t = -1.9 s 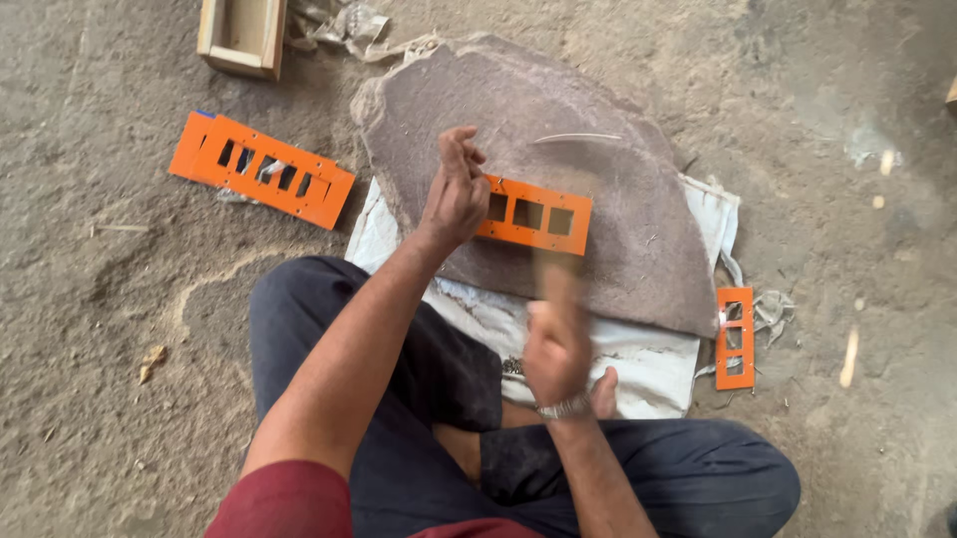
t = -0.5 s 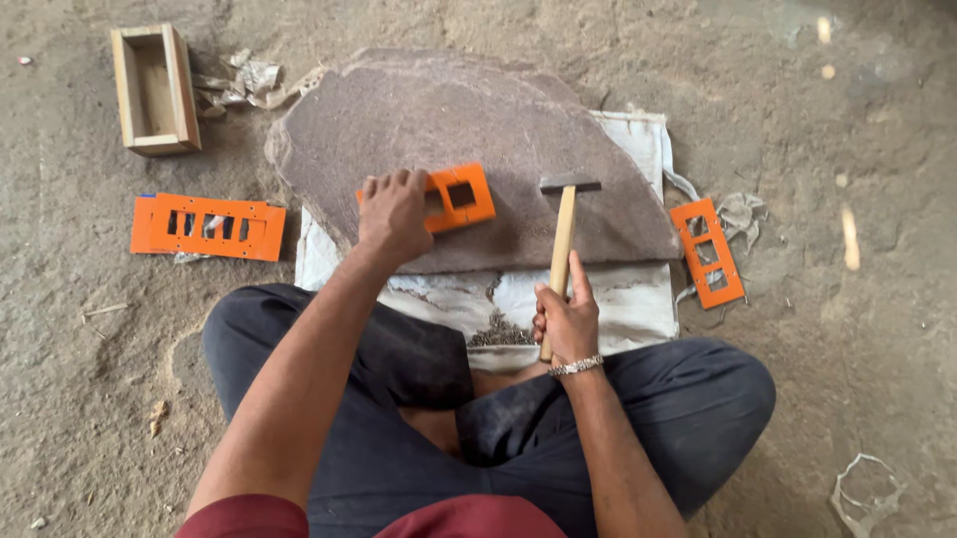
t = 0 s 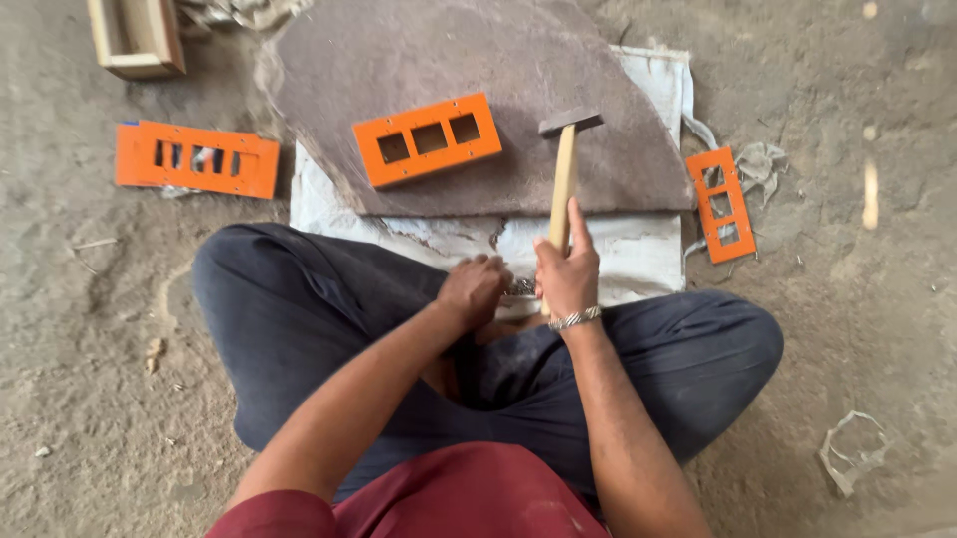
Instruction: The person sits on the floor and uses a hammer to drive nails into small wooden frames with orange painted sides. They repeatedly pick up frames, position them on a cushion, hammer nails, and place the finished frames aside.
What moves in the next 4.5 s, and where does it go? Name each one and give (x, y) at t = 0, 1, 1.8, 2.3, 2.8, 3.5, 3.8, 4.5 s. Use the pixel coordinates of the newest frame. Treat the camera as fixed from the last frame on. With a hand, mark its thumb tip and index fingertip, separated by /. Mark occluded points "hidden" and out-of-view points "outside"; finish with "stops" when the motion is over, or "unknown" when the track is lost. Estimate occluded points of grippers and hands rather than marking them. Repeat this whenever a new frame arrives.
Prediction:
wooden-handled hammer: (562, 191) (528, 192) (526, 191) (526, 190) (503, 181) (491, 161) stops
left hand: (493, 294)/(501, 288) (505, 273)/(501, 271) (423, 112)/(424, 101) (434, 115)/(437, 112) (436, 115)/(440, 98) (437, 117)/(413, 75) (437, 119)/(411, 73) (412, 105)/(384, 67)
right hand: (537, 237)/(576, 192) (516, 248)/(542, 199) (511, 248)/(541, 199) (512, 250)/(540, 205) (506, 253)/(524, 200) (500, 235)/(511, 181) (497, 239)/(505, 185) (496, 229)/(505, 177)

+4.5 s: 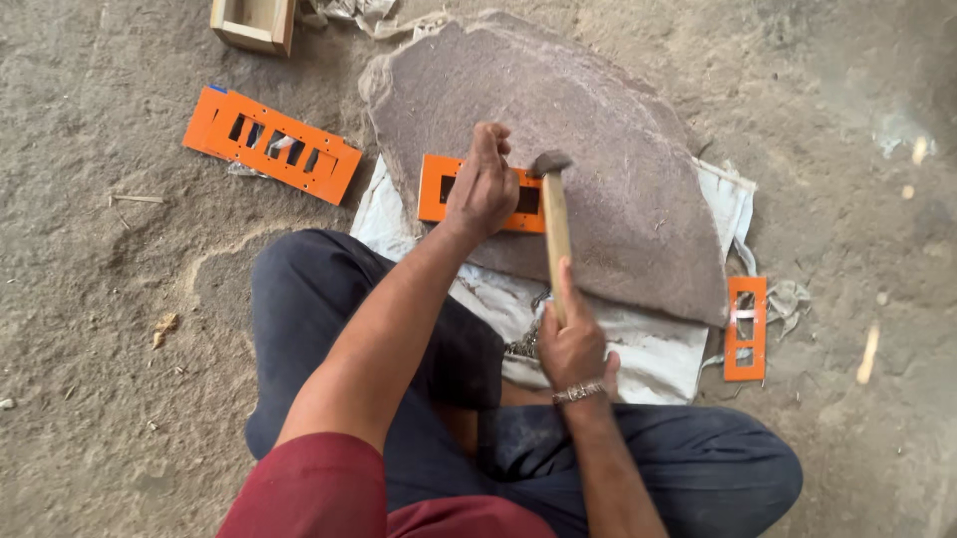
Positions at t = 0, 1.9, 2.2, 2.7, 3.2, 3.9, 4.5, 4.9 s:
wooden-handled hammer: (558, 239) (607, 273) (607, 281) (601, 269) (517, 231) (506, 231) (517, 217) (513, 230)
left hand: (500, 160)/(491, 122) (494, 205)/(512, 197) (452, 146)/(459, 143) (463, 157)/(466, 156) (459, 160)/(452, 123) (460, 161)/(441, 118) (460, 159)/(437, 115) (449, 160)/(428, 107)
right hand: (549, 305)/(573, 260) (574, 316)/(614, 281) (575, 322)/(617, 289) (569, 323)/(612, 287) (510, 303)/(532, 252) (506, 291)/(525, 237) (509, 290)/(529, 238) (508, 298)/(534, 244)

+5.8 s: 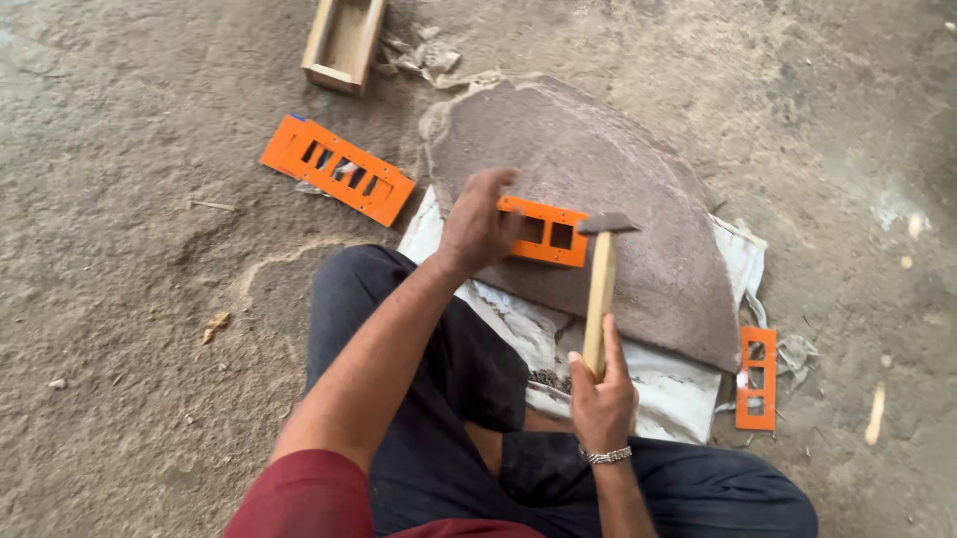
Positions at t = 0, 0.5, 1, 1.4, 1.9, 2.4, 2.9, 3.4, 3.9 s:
wooden-handled hammer: (600, 296) (577, 300) (561, 265) (618, 299) (606, 314) (595, 314) (593, 300) (592, 319) (593, 326)
wooden box with orange faceplate: (529, 232) (534, 233) (540, 232) (511, 212) (127, 271) stops
open wooden box: (344, 39) (344, 39) (344, 39) (344, 39) (344, 39) (344, 23) (419, 57) (511, 220) (525, 215)
left hand: (513, 214)/(514, 166) (493, 256)/(498, 163) (505, 261)/(508, 165) (462, 237)/(473, 151) (178, 296)/(45, 294) (369, 96)/(340, 53) (402, 104)/(402, 117) (489, 221)/(487, 205) (486, 227)/(525, 188)
right hand: (573, 354)/(610, 315) (566, 353)/(599, 313) (548, 326)/(575, 287) (584, 353)/(625, 317) (578, 350)/(613, 322) (560, 350)/(595, 331) (558, 338)/(598, 322) (576, 339)/(576, 327) (578, 336)/(584, 318)

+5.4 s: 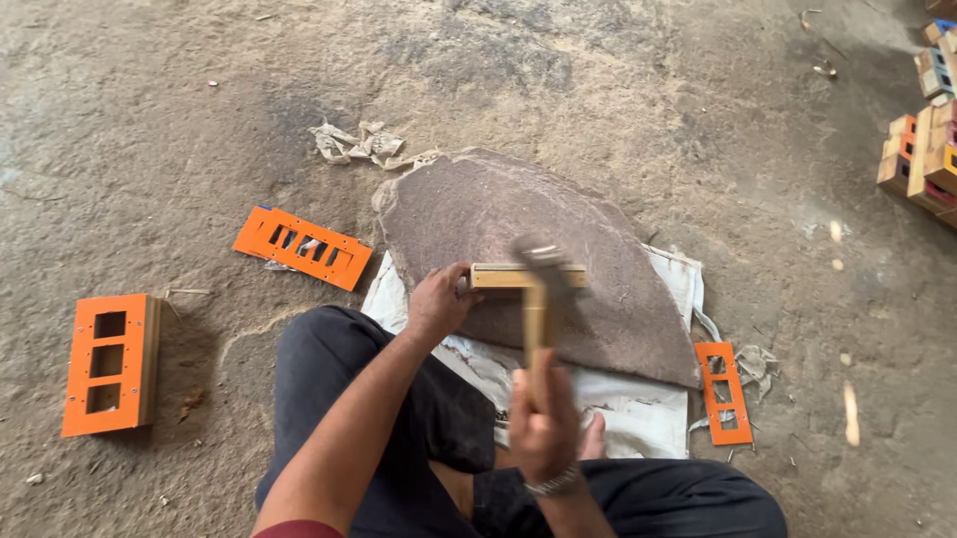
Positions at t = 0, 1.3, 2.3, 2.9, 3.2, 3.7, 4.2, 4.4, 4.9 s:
wooden-handled hammer: (540, 321) (559, 327) (564, 361) (554, 370) stops
open wooden box: (523, 278) (500, 264) (473, 275) stops
orange faceplate with three square holes: (311, 250) (311, 250) (311, 244) (326, 244) (444, 261) (465, 268) (477, 273) (480, 275) (516, 337)
left hand: (483, 296)/(471, 265) (509, 282)/(502, 255) (383, 265)/(347, 256) (383, 248)/(363, 255) (501, 269)/(475, 276) (436, 261)/(401, 234) (444, 295)/(417, 254) (442, 285)/(416, 250) (518, 348)/(501, 313)
right hand: (518, 373)/(542, 334) (543, 383)/(572, 340) (544, 380)/(582, 351) (524, 389)/(571, 361) (522, 391)/(569, 364) (521, 351)/(569, 314) (509, 324)/(533, 275) (514, 316)/(517, 293) (555, 366)/(549, 358)

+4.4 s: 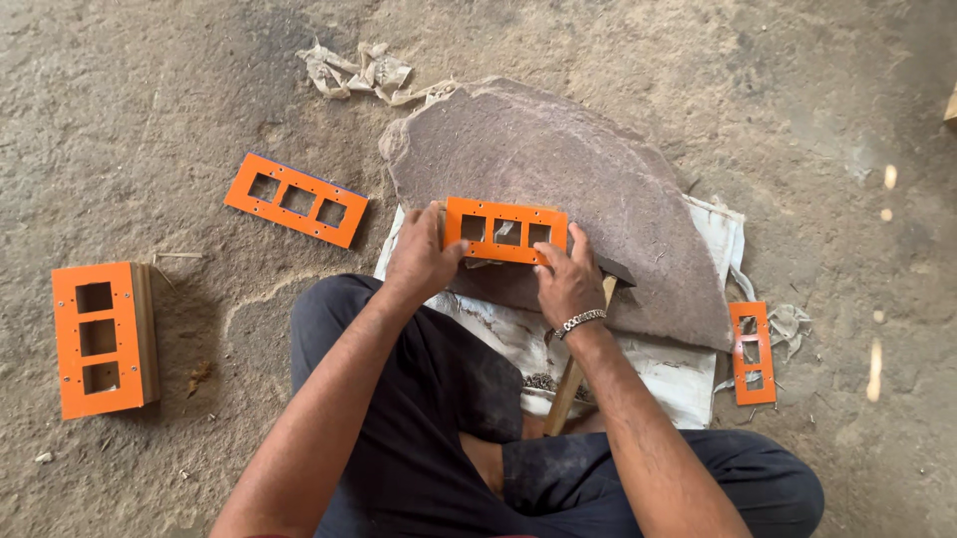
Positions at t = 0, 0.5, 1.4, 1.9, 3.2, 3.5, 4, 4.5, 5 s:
orange faceplate with three square holes: (505, 232) (560, 317) (632, 348) (615, 362) (509, 241) (505, 244) (503, 237) stops
long strip of clear plastic film: hidden (548, 281) (285, 207) (137, 164) stops
small scrap of clear plastic film: hidden hidden (564, 299) (535, 300) (180, 108) stops
left hand: (459, 240)/(430, 199) (550, 316)/(532, 278) (173, 73)/(123, 39) (565, 326)/(563, 304) (442, 234)/(429, 220) (443, 250)/(428, 238) (443, 247)/(429, 236) (438, 241)/(427, 222) (439, 261)/(445, 207)
right hand: (538, 272)/(541, 246) (591, 336)/(581, 324) (658, 379)/(636, 368) (634, 382)/(611, 369) (559, 263)/(532, 241) (533, 280)/(534, 241) (531, 269)/(539, 228) (515, 271)/(540, 214) (549, 271)/(529, 194)

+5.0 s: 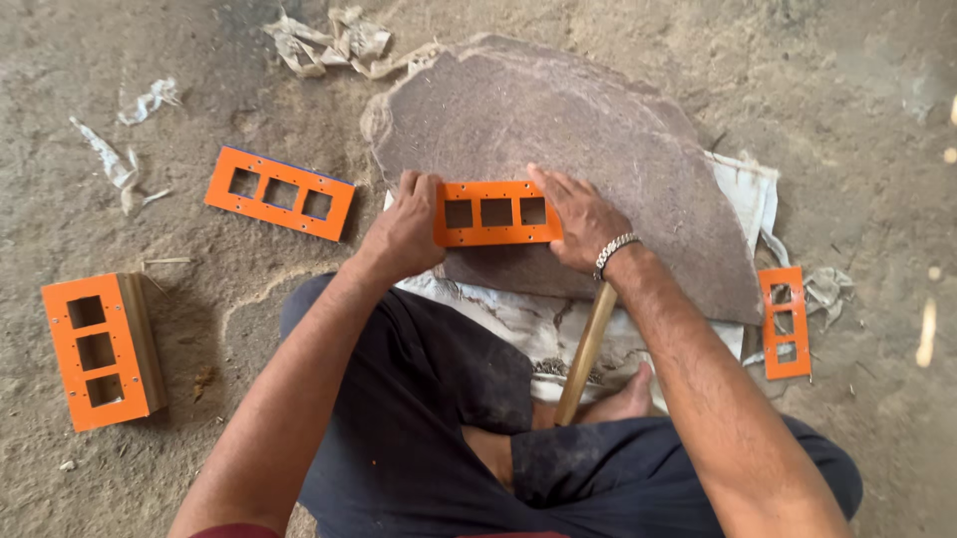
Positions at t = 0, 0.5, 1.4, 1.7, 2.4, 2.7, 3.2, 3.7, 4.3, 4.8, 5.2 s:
wooden-handled hammer: (598, 315) (598, 315) (593, 304) (645, 319) (635, 323) (633, 321) (629, 329) (631, 328) (603, 288) (582, 256) (593, 250)
left hand: (438, 243)/(439, 184) (459, 252)/(435, 205) (509, 310)/(510, 302) (511, 346)/(516, 339) (555, 354)/(557, 351) (526, 255)/(527, 253) (510, 176)/(512, 174) (523, 194)/(522, 190) (530, 190)/(531, 186) (526, 190)/(513, 172) (525, 188)/(510, 171)
right hand: (558, 245)/(531, 163) (538, 262)/(585, 170) (554, 349)/(601, 327) (654, 350)/(649, 322) (627, 349)/(618, 327) (627, 352)/(619, 329) (621, 361)/(612, 337) (640, 351)/(622, 336) (583, 354)/(622, 298) (571, 322)/(598, 268) (577, 320)/(608, 270)

